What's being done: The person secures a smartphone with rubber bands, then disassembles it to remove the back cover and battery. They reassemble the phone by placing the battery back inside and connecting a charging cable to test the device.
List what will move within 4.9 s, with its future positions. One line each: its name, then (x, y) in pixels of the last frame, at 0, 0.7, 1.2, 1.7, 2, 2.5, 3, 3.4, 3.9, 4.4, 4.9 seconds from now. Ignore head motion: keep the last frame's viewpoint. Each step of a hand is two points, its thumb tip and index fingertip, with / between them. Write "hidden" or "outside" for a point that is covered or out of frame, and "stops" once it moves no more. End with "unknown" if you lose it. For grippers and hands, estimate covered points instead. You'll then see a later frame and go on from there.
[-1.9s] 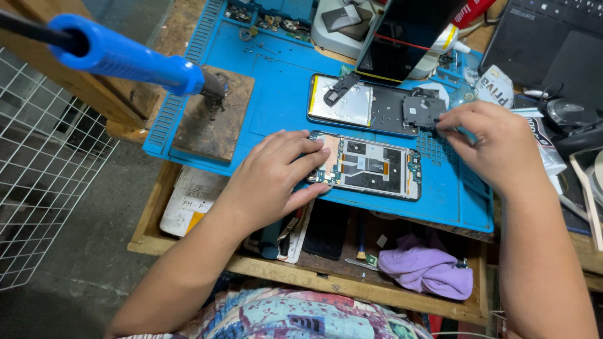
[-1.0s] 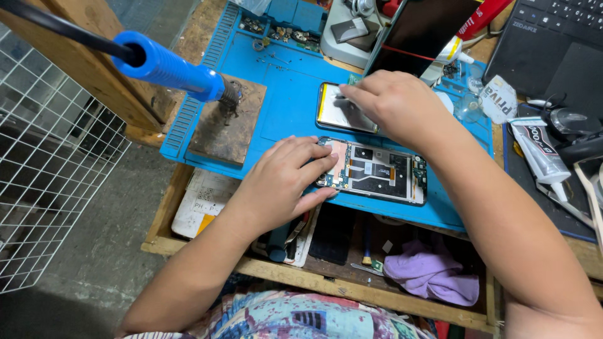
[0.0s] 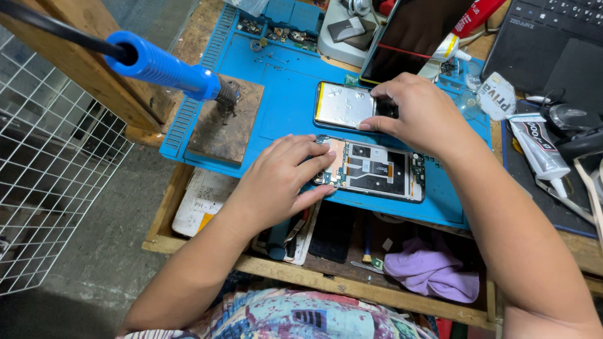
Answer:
silver phone battery with yellow edges: (346, 106) (346, 105) (352, 89) (450, 113) (444, 125) (465, 155) (387, 163) (382, 163) (376, 166) (379, 169) (363, 171)
left hand: (331, 190)/(332, 156) (332, 191)/(332, 155) (332, 191)/(333, 157) (333, 191)/(333, 158) (333, 190)/(334, 158) (335, 188)/(334, 156) (335, 189)/(334, 154) (335, 189)/(335, 154) (335, 185)/(344, 164) stops
right hand: (363, 127)/(377, 94) (369, 129)/(361, 99) (375, 95)/(368, 82) (479, 109)/(485, 102) (468, 127)/(472, 108) (463, 154)/(475, 146) (376, 161)/(377, 134) (372, 169)/(368, 134) (369, 201)/(372, 147) (374, 205)/(380, 161) (399, 220)/(409, 178)

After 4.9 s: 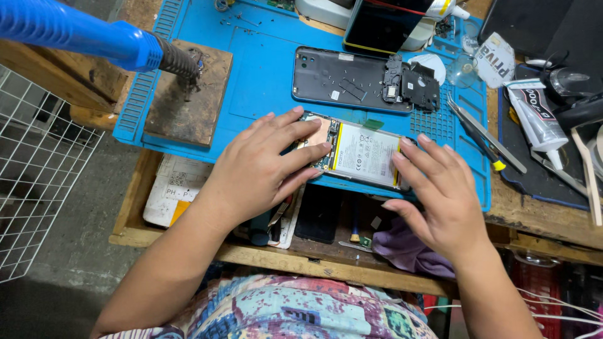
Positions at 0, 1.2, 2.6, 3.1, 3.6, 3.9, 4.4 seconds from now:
opened smartphone body: (354, 152) (345, 146) (341, 148) stops
right hand: (386, 204)/(397, 158) (346, 168)/(342, 121) (347, 153)/(333, 133) (347, 154)/(331, 131) (348, 151)/(330, 128) (347, 150)/(329, 129) (347, 146)/(331, 127)

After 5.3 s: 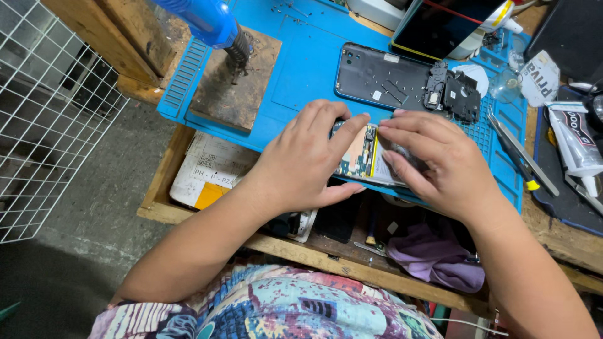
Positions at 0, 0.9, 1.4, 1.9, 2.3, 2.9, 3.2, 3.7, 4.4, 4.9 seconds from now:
opened smartphone body: (384, 156) (391, 166) (390, 166) (392, 166) (390, 167) (390, 168) (390, 168) (412, 161) (414, 184) (399, 185)
silver phone battery with yellow edges: (392, 162) (403, 169) (403, 169) (407, 169) (403, 169) (402, 170) (399, 171) (428, 160) (446, 191) (439, 195)
left hand: (358, 188)/(362, 118) (351, 188)/(361, 143) (350, 188)/(363, 144) (353, 187)/(365, 144) (356, 185)/(367, 144) (350, 179)/(367, 143) (351, 181)/(365, 145) (352, 181)/(371, 144) (370, 186)/(392, 178) (368, 187)/(388, 186)
right hand: (387, 156)/(382, 132) (389, 153)/(375, 140) (398, 157)/(377, 141) (397, 159)/(375, 141) (396, 203)/(379, 144) (397, 187)/(375, 146) (396, 189)/(377, 148) (451, 190)/(440, 123) (447, 205)/(470, 176) (473, 216)/(490, 210)

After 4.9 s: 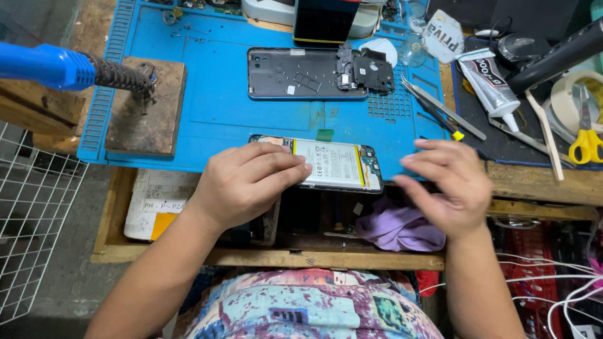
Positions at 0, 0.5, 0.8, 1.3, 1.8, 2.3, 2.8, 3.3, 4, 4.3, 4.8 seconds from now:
white charging cable: hidden hidden hidden hidden hidden hidden (546, 269) (514, 267) (506, 270) (506, 271) (534, 277)
left hand: (291, 173)/(305, 168) (289, 170)/(303, 164) (289, 169)/(306, 163) (294, 164)/(311, 158) (294, 161)/(310, 155) (292, 160)/(309, 155) (288, 164)/(306, 158) (287, 165)/(305, 160) stops
right hand: (405, 173)/(414, 163) (583, 170)/(579, 167) outside (560, 248)/(564, 248) (546, 270)/(586, 261) (539, 252)/(563, 245) (514, 244)/(512, 248) (444, 247)/(444, 236) (401, 248)/(397, 237) (402, 262)/(395, 258) (533, 282)/(519, 273)

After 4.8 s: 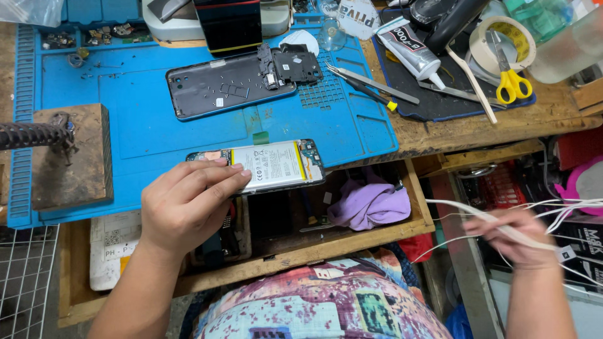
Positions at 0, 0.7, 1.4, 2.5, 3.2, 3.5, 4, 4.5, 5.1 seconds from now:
opened smartphone body: (256, 169) (259, 167) (256, 168) (245, 155) (239, 159) (241, 160) (241, 163) (243, 167) (247, 173)
silver phone battery with yellow edges: (269, 165) (270, 164) (267, 166) (254, 149) (249, 154) (251, 154) (251, 157) (254, 161) (257, 167)
white charging cable: (499, 224) (427, 191) (476, 159) (429, 132) (370, 141) (356, 142) (340, 140) (339, 154) (343, 161)
left hand: (228, 184)/(244, 174) (226, 182)/(246, 173) (228, 180)/(244, 173) (213, 171)/(215, 154) (206, 174)/(204, 161) (203, 177)/(204, 164) (202, 180)/(203, 165) (203, 183)/(210, 165) (211, 187)/(224, 171)
right hand: (500, 229)/(486, 224) (427, 185)/(415, 192) (427, 201)/(472, 160) (448, 139)/(460, 128) (381, 149)/(373, 131) (354, 151)/(355, 130) (337, 148)/(341, 128) (343, 152)/(340, 150) (339, 165)/(341, 160)

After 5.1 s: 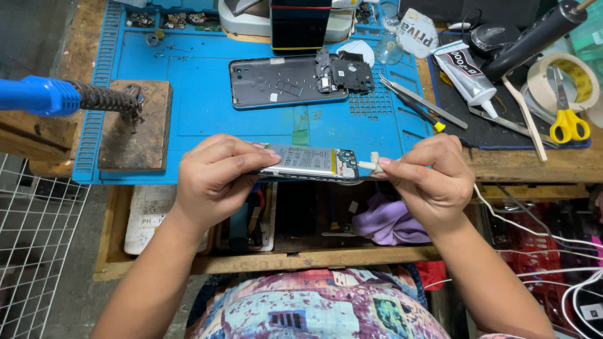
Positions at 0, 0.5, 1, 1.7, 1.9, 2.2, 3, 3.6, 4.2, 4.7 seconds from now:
opened smartphone body: (292, 163) (301, 149) (293, 127) stops
white charging cable: (386, 167) (425, 155) (462, 168) (478, 165) (479, 166) (478, 166) (460, 173) (456, 168) (454, 169) (448, 172)
small wooden drawer with metal handle: (523, 193) (523, 193) (523, 193) (526, 194) (526, 194) (527, 199) (520, 212) stops
left hand: (256, 171)/(272, 158) (268, 157)/(272, 141) (282, 130)/(267, 89) (274, 131)/(258, 90) stops
right hand: (380, 170)/(385, 166) (412, 187)/(435, 168) (470, 226)/(470, 225) (479, 212)/(498, 206) (480, 211)/(498, 208) (483, 226)/(499, 229) (512, 188)/(547, 195) (492, 198)/(537, 192) (496, 198)/(537, 200) (496, 208)/(542, 192)

